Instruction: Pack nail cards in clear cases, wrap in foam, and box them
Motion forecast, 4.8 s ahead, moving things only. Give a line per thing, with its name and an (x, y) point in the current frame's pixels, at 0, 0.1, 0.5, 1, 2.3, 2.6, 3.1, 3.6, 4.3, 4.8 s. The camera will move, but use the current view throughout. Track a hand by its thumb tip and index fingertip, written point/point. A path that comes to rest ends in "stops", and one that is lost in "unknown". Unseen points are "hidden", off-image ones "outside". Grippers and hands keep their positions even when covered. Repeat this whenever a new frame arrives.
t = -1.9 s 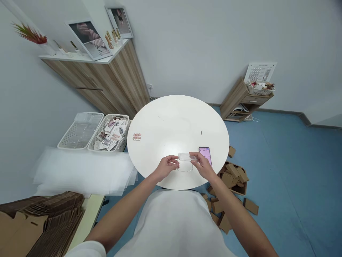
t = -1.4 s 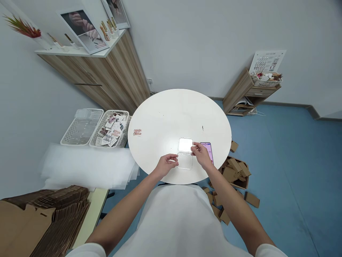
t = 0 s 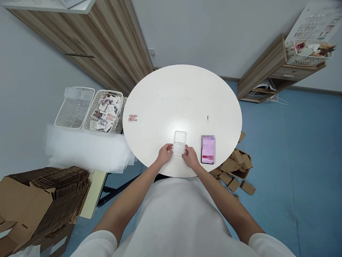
card of pink press-on nails: (133, 118) (133, 118) (133, 118) (133, 118) (134, 119) (133, 119) (135, 122) (158, 140) (179, 149) (179, 149)
left hand: (172, 152)/(173, 146) (171, 153)/(173, 146) (172, 154)/(172, 146) (164, 153)/(165, 146) (129, 122)/(131, 116) (127, 122)/(131, 115) (130, 127)/(133, 117) (151, 145)/(155, 133) (173, 155)/(177, 145) (173, 154)/(177, 144)
right hand: (184, 155)/(184, 145) (184, 155)/(184, 146) (184, 157)/(185, 145) (185, 155)/(187, 146) (137, 124)/(139, 115) (138, 124)/(138, 116) (139, 129)/(140, 117) (161, 148)/(163, 134) (183, 156)/(184, 145) (182, 156)/(184, 145)

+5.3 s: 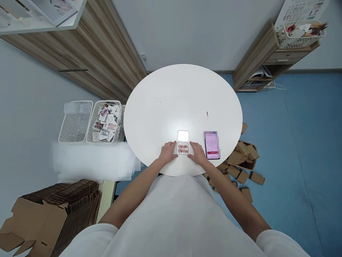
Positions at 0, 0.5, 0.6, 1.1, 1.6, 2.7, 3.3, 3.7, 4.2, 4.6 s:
clear plastic hinged case: (183, 143) (183, 144) (182, 145) (182, 147) (182, 156) (171, 174) (180, 167) (183, 165) (185, 167) (187, 166)
card of pink press-on nails: (183, 148) (182, 149) (183, 150) (183, 151) (182, 162) (171, 175) (180, 168) (183, 166) (185, 168) (187, 167)
left hand: (177, 155)/(177, 142) (176, 157)/(179, 150) (177, 157)/(181, 151) (177, 155)/(176, 148) (173, 163)/(174, 156) (161, 176)/(165, 169) (169, 170)/(172, 165) (175, 173)/(174, 164) (178, 175)/(174, 161) (180, 174)/(173, 158)
right hand: (189, 155)/(190, 142) (191, 156)/(189, 144) (190, 156)/(188, 144) (190, 156)/(189, 146) (191, 162)/(190, 154) (179, 176)/(180, 169) (189, 171)/(186, 163) (190, 172)/(193, 157) (194, 175)/(196, 162) (196, 174)/(198, 154)

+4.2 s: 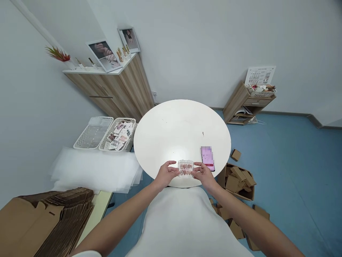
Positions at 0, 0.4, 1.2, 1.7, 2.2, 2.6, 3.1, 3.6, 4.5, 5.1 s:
clear plastic hinged case: (185, 168) (187, 167) (173, 165) (147, 154) (145, 149) stops
card of pink press-on nails: (185, 169) (187, 168) (173, 165) (147, 154) (144, 149) stops
left hand: (180, 172)/(176, 164) (181, 171)/(176, 161) (168, 173)/(164, 160) (141, 161)/(141, 150) (139, 156)/(140, 146) (139, 157)/(137, 149) (134, 173)/(132, 165) (115, 194)/(113, 188) (106, 188)/(107, 181) (108, 184)/(108, 177)
right hand: (193, 172)/(194, 164) (195, 171)/(196, 158) (179, 170)/(177, 155) (152, 159)/(152, 149) (147, 154)/(150, 145) (149, 157)/(151, 146) (154, 164)/(152, 159) (133, 171)/(130, 169) (114, 175)/(114, 169) (111, 179)/(110, 175)

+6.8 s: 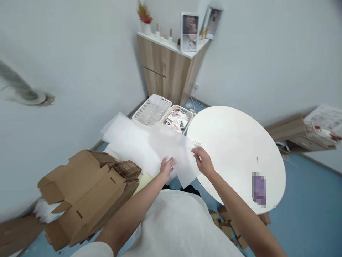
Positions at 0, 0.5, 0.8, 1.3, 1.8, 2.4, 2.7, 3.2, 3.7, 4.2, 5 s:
clear plastic hinged case: (196, 146) (196, 146) (196, 146) (196, 146) (196, 146) (196, 146) (196, 146) (196, 146) (196, 146) (196, 148) (219, 165)
card of pink press-on nails: (197, 147) (197, 147) (197, 147) (197, 147) (197, 147) (197, 147) (197, 147) (197, 147) (197, 147) (196, 149) (219, 165)
white foam sheet: (175, 152) (222, 164) (232, 169) (227, 167) (228, 164) stops
left hand: (172, 158)/(169, 156) (213, 163)/(211, 152) (224, 167)/(223, 153) (220, 169)/(216, 156) (222, 176)/(224, 168) (219, 179)/(223, 170) (219, 179)/(222, 168) (219, 177)/(221, 167) (196, 152)/(192, 146) (192, 149)/(189, 146) (217, 165)/(217, 163)
right hand: (197, 155)/(191, 152) (247, 185)/(244, 175) (250, 193)/(248, 183) (242, 193)/(239, 184) (239, 194)/(240, 184) (234, 190)/(234, 182) (236, 188)/(234, 181) (237, 185)/(234, 179) (218, 166)/(215, 160) (201, 157)/(201, 149) (229, 175)/(226, 167)

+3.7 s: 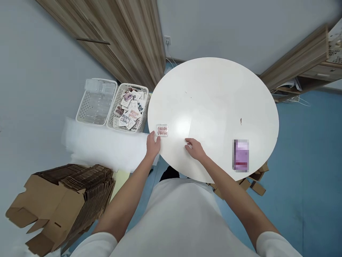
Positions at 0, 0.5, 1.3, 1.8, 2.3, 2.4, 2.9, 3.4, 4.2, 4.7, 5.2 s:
clear plastic hinged case: (162, 131) (163, 130) (192, 142) (205, 149) (202, 150) (202, 150) (202, 150) (202, 150) (202, 150) (202, 150) (199, 153)
card of pink press-on nails: (162, 131) (163, 131) (192, 142) (204, 149) (202, 150) (202, 150) (202, 150) (202, 150) (202, 150) (202, 150) hidden
left hand: (159, 137)/(155, 130) (156, 134)/(156, 130) (184, 146)/(186, 141) (201, 152)/(202, 149) (199, 154)/(197, 147) (199, 160)/(197, 151) (195, 163)/(195, 162) (194, 164)/(193, 164) (188, 153)/(189, 145) (196, 163)/(203, 158) (198, 165)/(201, 159)
right hand: (187, 146)/(185, 139) (166, 140)/(167, 131) (200, 152)/(197, 144) (214, 159)/(210, 152) (215, 160)/(212, 154) (212, 164)/(211, 158) (208, 168)/(207, 165) (210, 170)/(208, 170) (212, 158)/(211, 159) (213, 161)/(211, 154) (203, 163)/(203, 157)

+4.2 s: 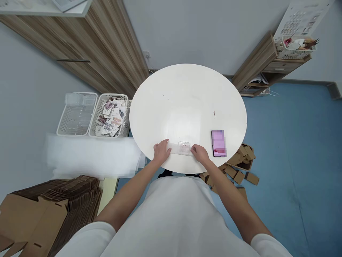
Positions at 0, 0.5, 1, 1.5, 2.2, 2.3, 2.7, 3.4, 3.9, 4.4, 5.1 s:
white foam sheet: (182, 135) (184, 135) (182, 136) (182, 144) (183, 141) (183, 141) (182, 141) (183, 144) (184, 155) (186, 149) (183, 142)
left hand: (169, 149)/(170, 142) (178, 157)/(184, 151) (180, 159)/(182, 152) (180, 163)/(182, 157) (181, 152)/(182, 150) (180, 149)/(182, 146) (179, 144)/(179, 141) (179, 156)/(182, 146) (182, 165)/(184, 155) (182, 155)/(183, 150) (170, 146)/(169, 138)
right hand: (193, 150)/(192, 152) (193, 152)/(191, 146) (186, 156)/(184, 151) (185, 164)/(185, 158) (187, 153)/(187, 150) (187, 150)/(187, 146) (188, 143)/(187, 142) (188, 156)/(186, 149) (192, 164)/(189, 158) (192, 154)/(191, 151) (194, 146)/(199, 138)

